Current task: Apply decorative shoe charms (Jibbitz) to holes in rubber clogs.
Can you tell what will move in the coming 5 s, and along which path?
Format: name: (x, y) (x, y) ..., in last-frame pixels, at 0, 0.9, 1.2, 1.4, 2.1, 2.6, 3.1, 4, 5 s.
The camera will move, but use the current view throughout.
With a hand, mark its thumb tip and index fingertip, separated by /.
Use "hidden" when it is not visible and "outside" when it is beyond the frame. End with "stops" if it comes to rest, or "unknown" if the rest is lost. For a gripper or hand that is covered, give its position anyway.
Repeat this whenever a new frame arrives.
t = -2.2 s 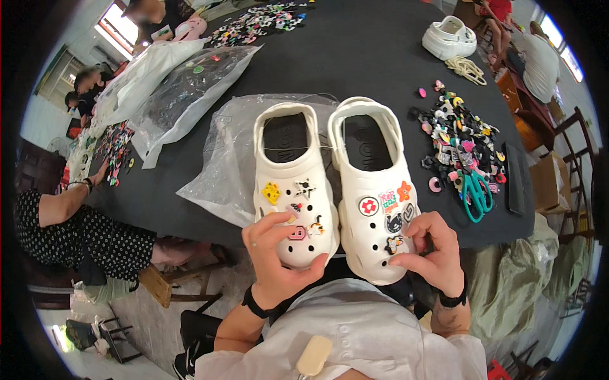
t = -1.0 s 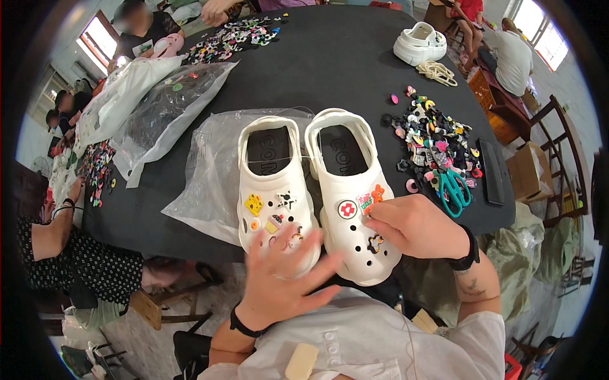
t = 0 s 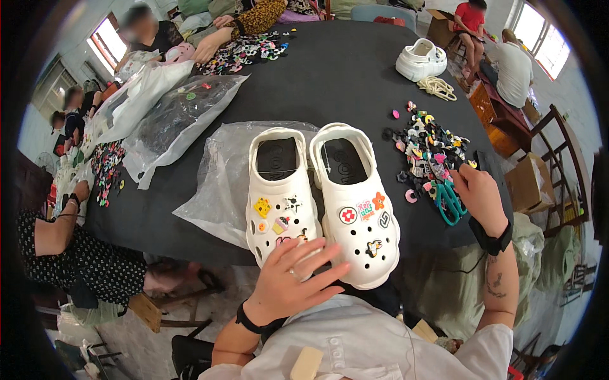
white clog with yellow and pink charms: (283, 199) (283, 207) (285, 206) (296, 201) (293, 194) stops
clear plastic bag: (226, 180) (226, 180) (226, 180) (221, 189) (165, 244) (201, 215) (323, 152) (292, 295) (319, 185)
left hand: (336, 287)/(344, 268) (260, 254)/(253, 231) (240, 237)/(225, 207) (214, 232)/(215, 227) (192, 296)/(176, 289) (218, 315)/(168, 314) (121, 283)/(108, 252) (284, 311)/(282, 292) (312, 202)/(265, 166)
right hand: (453, 173)/(465, 184) (324, 213)/(308, 155) (320, 212)/(313, 177) (336, 208)/(326, 171) (296, 330)/(223, 242) (324, 285)/(279, 225) (401, 202)/(357, 193) (320, 333)/(273, 225) (343, 268)/(297, 289)

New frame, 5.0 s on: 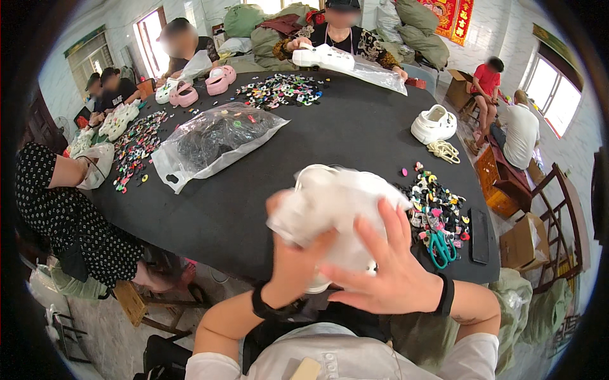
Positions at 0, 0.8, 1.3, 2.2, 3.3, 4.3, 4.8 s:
white clog with yellow and pink charms: (314, 174) (314, 174) (314, 174) (314, 174) (314, 174) (294, 235) (193, 215)
white clog with red and orange flower charms: (367, 235) (367, 235) (367, 235) (367, 235) (367, 235) (348, 235) (247, 249)
clear plastic bag: (338, 217) (383, 179) (366, 204) (364, 202) hidden hidden hidden
left hand: (331, 229)/(300, 195) (357, 249)/(348, 206) (339, 287)/(337, 240) (334, 283)/(331, 243) (333, 282)/(331, 240) (341, 238)/(343, 209) (211, 254)/(216, 244)
right hand: (347, 282)/(320, 279) (403, 195)/(389, 167) (372, 213)/(359, 201) (371, 259)/(391, 234) (360, 260)/(358, 211) (366, 301)/(386, 237) (390, 264)/(385, 243)

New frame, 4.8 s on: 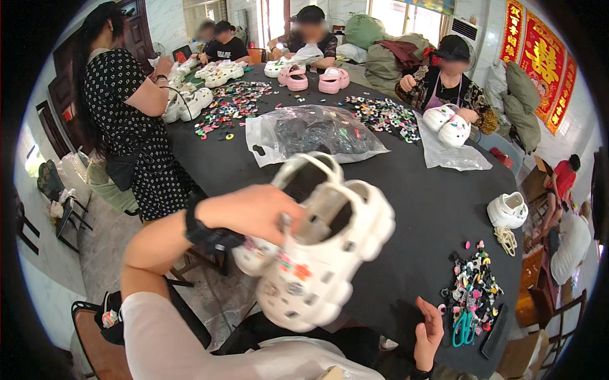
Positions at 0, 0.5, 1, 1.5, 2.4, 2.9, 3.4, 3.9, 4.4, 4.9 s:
white clog with yellow and pink charms: (285, 199) (189, 135) (210, 125) (214, 135) stops
white clog with red and orange flower charms: (322, 255) (206, 167) (214, 157) stops
clear plastic bag with white handle: (314, 133) (314, 133) (314, 133) (319, 136) (332, 246) (332, 245) (329, 258) stops
black clog with three charms: (322, 141) (322, 141) (322, 141) (322, 141) (334, 270) (332, 269) (317, 277) (318, 278) (312, 281) (263, 271)
black clog with Mario charm: (318, 120) (318, 120) (318, 120) (318, 120) (352, 219) (355, 221) (361, 234) (358, 235) (355, 234) (325, 206)
left hand: (276, 239)/(285, 233) (184, 157)/(189, 152) (199, 133)/(206, 133) (301, 166)/(301, 155) (226, 279)/(243, 280) (285, 233)/(297, 209) (283, 211)/(301, 203) (302, 244)/(337, 212) (297, 216)/(304, 210) (244, 205)/(252, 181)
right hand: (419, 322)/(424, 302) (417, 320)/(424, 307) (417, 319)/(423, 308) (414, 318)/(421, 307) (413, 318)/(428, 297) (378, 327)/(392, 311) (380, 333)/(396, 311) (378, 322)/(385, 288) (383, 317)/(386, 317) (423, 337)/(421, 340)

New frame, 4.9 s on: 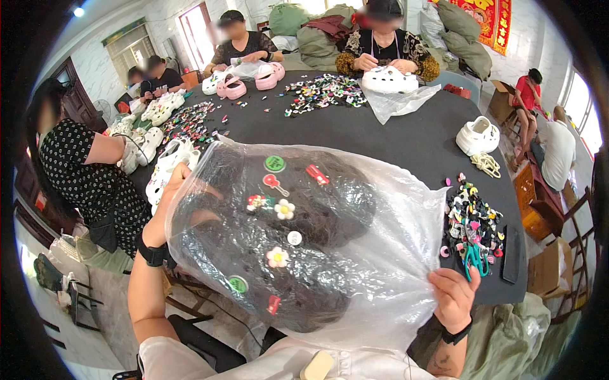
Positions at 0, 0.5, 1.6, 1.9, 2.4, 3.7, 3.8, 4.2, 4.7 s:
clear plastic bag with white handle: (314, 242) (342, 246) (356, 238) (351, 250) stops
black clog with three charms: (257, 275) (232, 250) (171, 220) (258, 269) (352, 241) stops
black clog with Mario charm: (285, 193) (254, 183) (177, 153) (332, 209) (409, 246) stops
teal-handled scissors: (474, 255) (474, 255) (474, 255) (474, 255) (474, 255) (474, 255) (474, 255) (473, 254) (491, 250)
thin clear plastic tag string: hidden hidden hidden hidden (410, 208) (410, 208) (410, 208) (406, 235) (392, 232)
left hand: (216, 220)/(213, 196) (195, 202)/(199, 190) (123, 192)/(127, 172) (246, 181)/(259, 171) (352, 167)/(369, 163) (351, 257)/(368, 226) (377, 256)/(395, 230) (372, 249)/(377, 245) (364, 276)/(373, 265)
right hand: (435, 285)/(434, 288) (385, 308)/(407, 256) (433, 291)/(413, 279) (423, 280)/(410, 268) (416, 307)/(435, 267) (468, 265)/(478, 247) (466, 265)/(477, 247) (469, 267)/(482, 247) (493, 258)/(493, 239)

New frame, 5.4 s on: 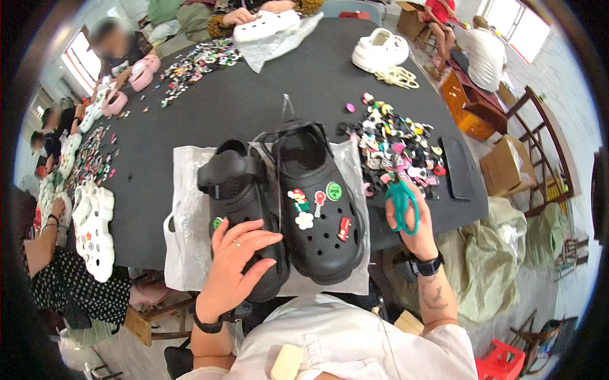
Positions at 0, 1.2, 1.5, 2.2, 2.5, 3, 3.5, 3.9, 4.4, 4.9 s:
teal-handled scissors: (401, 199) (332, 248) (339, 247) (395, 180) stops
thin clear plastic tag string: (280, 204) (273, 208) (279, 240) (215, 324) (382, 321) hidden hidden hidden hidden hidden
left hand: (272, 263)/(276, 240) (268, 253)/(274, 243) (267, 253)/(275, 246) (169, 335)/(158, 329) (348, 328)/(369, 324) (346, 316)/(359, 311) (349, 303)/(362, 297) (357, 317)/(373, 308) (281, 292)/(243, 262) (265, 273)/(220, 238)
right hand: (416, 202)/(402, 176) (337, 254)/(315, 244) (339, 257)/(323, 245) (387, 203)/(387, 181) (360, 335)/(346, 323) (421, 334)/(416, 333) (441, 369)/(442, 374) (418, 301)/(424, 304) (369, 295)/(375, 263) (311, 284)/(326, 232)

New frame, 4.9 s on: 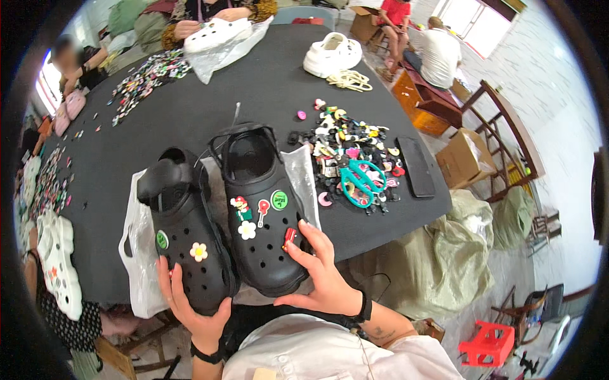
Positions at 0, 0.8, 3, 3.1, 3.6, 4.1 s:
baseball and bat charm: hidden hidden (383, 213) (361, 222) (315, 238) (314, 241)
left hand: (229, 295)/(177, 263) (225, 297)/(171, 271) (235, 298)/(155, 286) (237, 295)/(157, 283) (237, 296)/(157, 279) (242, 297)/(169, 271)
right hand: (278, 301)/(285, 246) (389, 179)/(392, 165) (379, 226)/(386, 200) (356, 236)/(362, 210) (312, 255)/(314, 226) (313, 261)/(317, 235)

